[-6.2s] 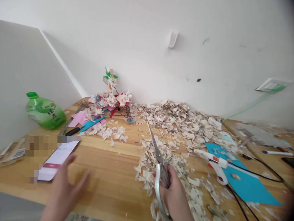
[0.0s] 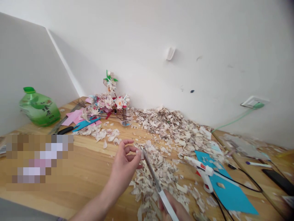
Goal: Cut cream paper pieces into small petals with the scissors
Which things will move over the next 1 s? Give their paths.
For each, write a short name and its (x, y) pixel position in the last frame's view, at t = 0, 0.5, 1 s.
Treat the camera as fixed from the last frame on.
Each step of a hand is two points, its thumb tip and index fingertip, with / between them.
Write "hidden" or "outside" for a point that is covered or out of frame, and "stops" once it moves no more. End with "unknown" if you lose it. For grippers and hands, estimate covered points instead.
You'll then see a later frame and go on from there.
small cream paper piece: (141, 154) (141, 155) (146, 169)
left hand: (143, 150)/(134, 143) (144, 150)/(134, 145) (146, 171)/(143, 155)

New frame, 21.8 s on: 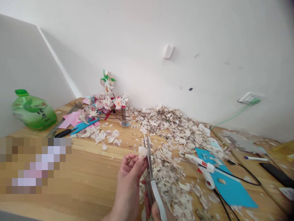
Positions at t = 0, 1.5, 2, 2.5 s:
large silver scissors: (152, 179) (151, 182) (154, 181) (159, 185)
cream paper petal piece: (143, 152) (136, 153) (134, 154) (140, 158)
left hand: (142, 157)/(134, 156) (137, 154)/(130, 152) (138, 155)/(128, 149) (143, 161)/(134, 147)
right hand: (144, 196)/(140, 187) (143, 201)/(147, 197) (151, 194)/(151, 200) (161, 209)/(159, 198)

